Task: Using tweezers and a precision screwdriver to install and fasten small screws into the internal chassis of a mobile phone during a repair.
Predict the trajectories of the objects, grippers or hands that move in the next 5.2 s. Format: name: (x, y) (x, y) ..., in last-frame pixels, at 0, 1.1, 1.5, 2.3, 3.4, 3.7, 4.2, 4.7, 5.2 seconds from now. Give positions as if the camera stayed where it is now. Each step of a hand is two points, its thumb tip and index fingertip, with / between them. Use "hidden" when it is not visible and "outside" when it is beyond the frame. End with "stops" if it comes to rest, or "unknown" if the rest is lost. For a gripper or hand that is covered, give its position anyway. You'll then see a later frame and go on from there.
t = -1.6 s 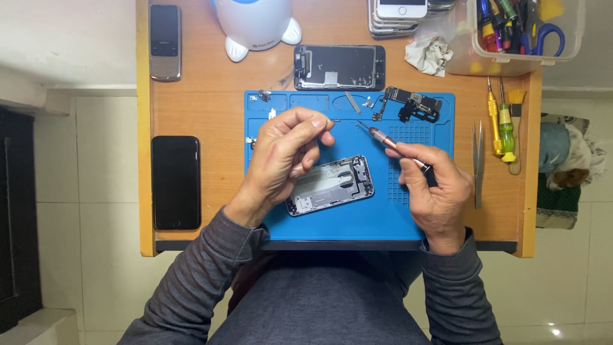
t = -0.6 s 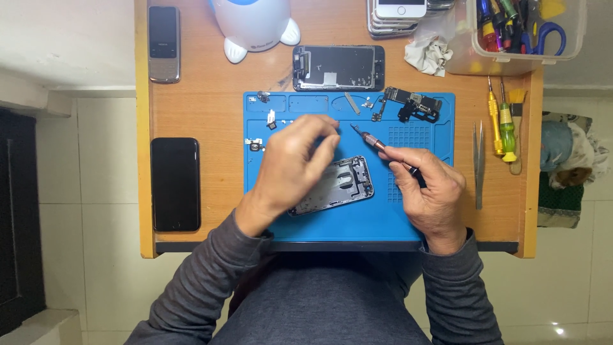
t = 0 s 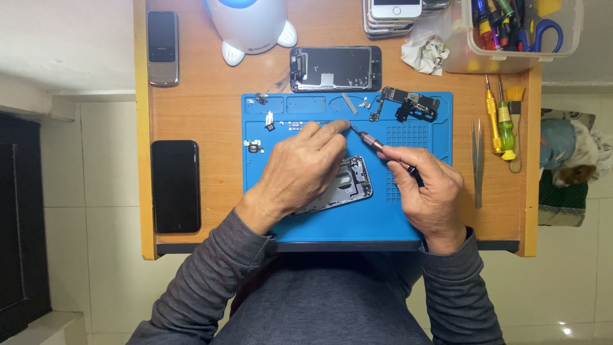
rose-gold precision screwdriver: (385, 151) (385, 153) (387, 155) (391, 155) (370, 158) (371, 157) (372, 156) (374, 157) (387, 169)
left hand: (337, 148)/(339, 152) (339, 149)/(338, 153) (338, 147)/(337, 152) (344, 139)/(345, 141) (316, 118)/(329, 122) (318, 118)/(329, 122) (312, 118)/(328, 123) (315, 119)/(331, 124) (319, 151)/(323, 143)
right hand: (393, 157)/(386, 148) (390, 158)/(383, 150) (391, 160)/(386, 153) (401, 163)/(395, 156) (383, 173)/(379, 160) (385, 170)/(380, 161) (387, 170)/(383, 160) (387, 171)/(385, 160) (403, 187)/(401, 175)

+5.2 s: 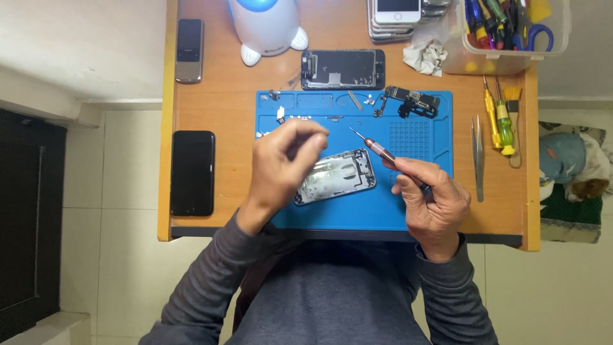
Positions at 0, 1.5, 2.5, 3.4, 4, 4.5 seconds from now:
rose-gold precision screwdriver: (387, 156) (370, 174) (365, 172) (361, 175) stops
left hand: (324, 138)/(328, 131) (342, 186)/(328, 157) stops
right hand: (402, 173)/(401, 162) (375, 176)/(369, 173) (373, 174)/(368, 171) (360, 179)/(361, 175) (365, 178)/(365, 175) (359, 176)/(367, 185)

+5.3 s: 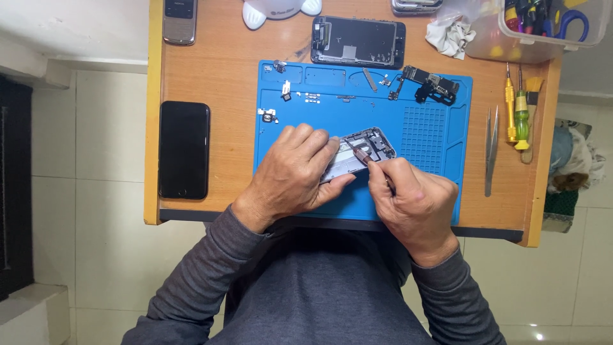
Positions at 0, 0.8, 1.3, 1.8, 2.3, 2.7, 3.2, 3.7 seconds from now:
rose-gold precision screwdriver: (370, 163) (370, 162) (371, 163) (439, 164) (427, 164) (424, 162) (436, 159) (459, 152)
left hand: (353, 176)/(339, 142) (353, 177)/(339, 143) (352, 177)/(339, 143) (340, 174)/(341, 134) (347, 128)/(345, 132) (349, 129)/(345, 133) (359, 139)/(360, 136) (366, 159)/(371, 132)
right hand: (370, 162)/(381, 178) (375, 160)/(386, 181) (377, 166)/(383, 171) (445, 172)/(440, 163) (431, 173)/(424, 162) (426, 172)/(418, 162) (436, 173)/(428, 160) (439, 169)/(456, 144)

